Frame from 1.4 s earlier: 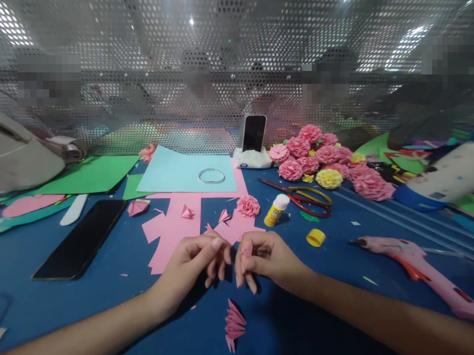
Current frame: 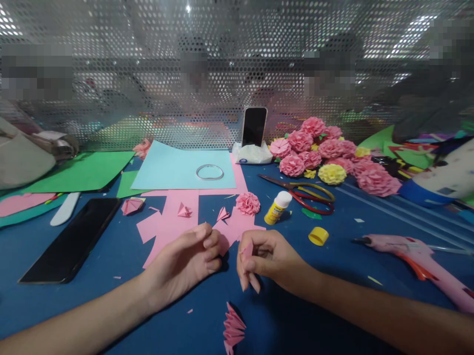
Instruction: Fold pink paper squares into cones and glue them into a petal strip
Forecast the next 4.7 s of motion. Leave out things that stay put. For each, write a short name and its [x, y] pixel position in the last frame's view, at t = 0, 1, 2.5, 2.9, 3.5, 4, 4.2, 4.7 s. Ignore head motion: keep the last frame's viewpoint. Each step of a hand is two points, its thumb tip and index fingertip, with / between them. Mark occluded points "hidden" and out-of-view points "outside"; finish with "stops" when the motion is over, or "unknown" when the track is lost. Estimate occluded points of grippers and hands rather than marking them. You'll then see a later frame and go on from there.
left hand: [213, 231]/[202, 245] [221, 240]/[221, 252] [224, 252]/[219, 258] [226, 251]/[227, 249] [228, 258]/[209, 262] [226, 249]/[221, 260] [224, 244]/[225, 258] [226, 252]/[218, 263]

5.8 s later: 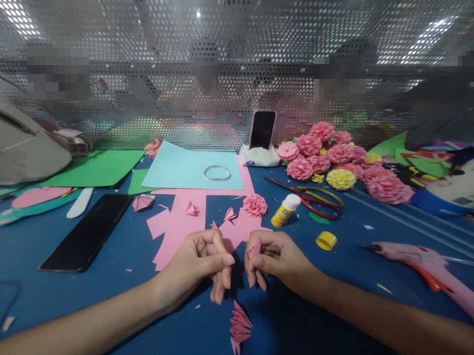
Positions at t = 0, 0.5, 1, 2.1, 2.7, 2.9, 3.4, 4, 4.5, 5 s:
pink paper petal strip: [240, 326] [240, 326] [240, 326] [240, 326] [240, 326] [240, 326] [240, 326] [240, 326] [230, 334] [228, 336]
small folded pink paper cone: [255, 249] [254, 251] [255, 251] [255, 251] [254, 251] [254, 251] [255, 249] [257, 246] [250, 243] [250, 235]
left hand: [236, 252]/[220, 262] [230, 247]/[216, 281] [217, 226]/[211, 250] [218, 231]/[200, 280] [213, 225]/[236, 204] [224, 260]/[229, 274] [198, 236]/[235, 237] [231, 321]/outside outside/[236, 338] outside/[251, 350]
right hand: [249, 258]/[254, 263] [249, 261]/[253, 265] [249, 260]/[253, 266] [250, 260]/[253, 265] [248, 261]/[254, 267] [247, 260]/[253, 267] [249, 257]/[254, 268] [251, 254]/[253, 267] [245, 249]/[236, 259] [251, 235]/[245, 252]

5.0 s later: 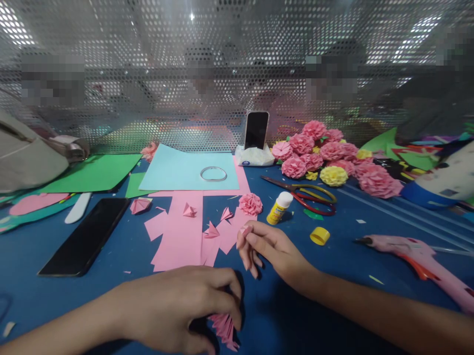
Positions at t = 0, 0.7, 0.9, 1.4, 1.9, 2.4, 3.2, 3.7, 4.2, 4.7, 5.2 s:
pink paper petal strip: [224, 329] [218, 348] [218, 347] [228, 282] [218, 254] [224, 269] [225, 274] [225, 274] [226, 275] [225, 271] [225, 280]
small folded pink paper cone: [244, 232] [241, 235] [242, 235] [239, 240] [237, 266] [236, 279] [235, 280] [236, 279] [236, 280] [234, 275] [233, 283]
left hand: outside/[247, 342] [202, 351]/[225, 352] outside/[227, 352] [230, 292]/[230, 283] [217, 247]/[218, 252] [223, 260]/[221, 266] [225, 265]/[223, 267] [224, 265]/[224, 267] [226, 268]/[225, 267] [224, 267]/[224, 266] [224, 283]/[223, 277]
right hand: [245, 232]/[240, 249] [242, 236]/[235, 253] [242, 237]/[235, 253] [240, 243]/[227, 252] [236, 265]/[235, 266] [236, 277]/[236, 276] [234, 280]/[235, 277] [236, 278]/[237, 277] [235, 277]/[236, 276] [235, 277]/[235, 274] [233, 280]/[236, 277]

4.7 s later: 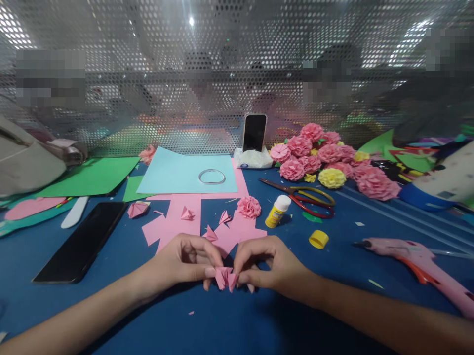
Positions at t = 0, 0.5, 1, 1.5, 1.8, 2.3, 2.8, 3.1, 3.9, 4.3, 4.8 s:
pink paper petal strip: [222, 277] [222, 286] [223, 293] [222, 293] [222, 293] [223, 294] [220, 291] [222, 292] [225, 300] [226, 302] [229, 308]
small folded pink paper cone: [232, 281] [230, 289] [230, 295] [231, 297] [230, 296] [231, 295] [231, 299] [232, 297] [233, 301] [231, 302] [233, 310]
left hand: [221, 273]/[221, 271] [221, 289]/[220, 283] [222, 296]/[226, 292] [219, 285]/[229, 294] [220, 295]/[230, 297] [220, 293]/[226, 295] [221, 295]/[225, 288] [223, 296]/[223, 283] [225, 302]/[226, 294] [229, 302]/[230, 297] [230, 307]/[234, 305]
right hand: [233, 284]/[233, 280] [231, 287]/[234, 283] [231, 295]/[232, 289] [238, 298]/[233, 297] [235, 294]/[231, 296] [236, 290]/[235, 297] [232, 293]/[235, 291] [231, 290]/[237, 287] [232, 297]/[236, 292] [234, 296]/[235, 295] [234, 300]/[232, 300]

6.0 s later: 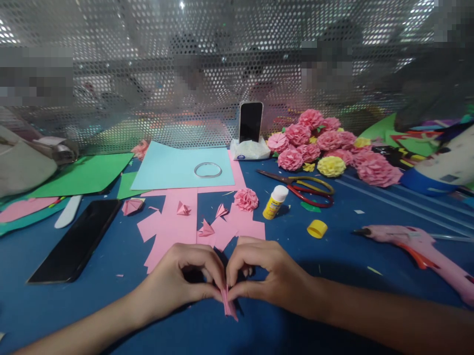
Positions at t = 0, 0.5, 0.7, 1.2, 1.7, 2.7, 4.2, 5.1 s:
pink paper petal strip: [227, 303] [229, 309] [229, 310] [229, 307] [226, 284] [225, 292] [224, 284] [230, 278]
left hand: [230, 299]/[225, 294] [232, 304]/[227, 299] [235, 305]/[228, 298] [231, 303]/[231, 291] [223, 282]/[219, 279] [223, 290]/[215, 287] [226, 288]/[212, 295] [217, 282]/[210, 287]
right hand: [222, 301]/[228, 290] [225, 306]/[233, 297] [226, 307]/[233, 300] [223, 307]/[231, 291] [228, 300]/[226, 277] [228, 295]/[234, 296] [225, 284]/[238, 294] [224, 267]/[225, 273]

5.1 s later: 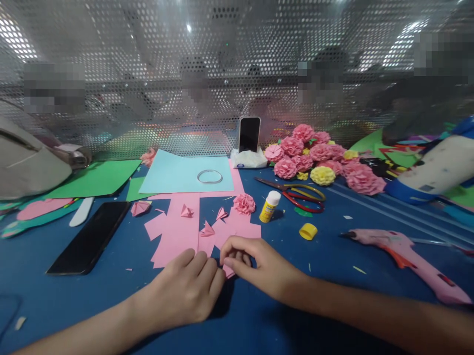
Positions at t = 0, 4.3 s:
pink paper petal strip: [228, 271] [225, 294]
left hand: [217, 276]/[211, 280] [211, 324]/[227, 321]
right hand: [223, 261]/[224, 267] [223, 284]/[219, 272]

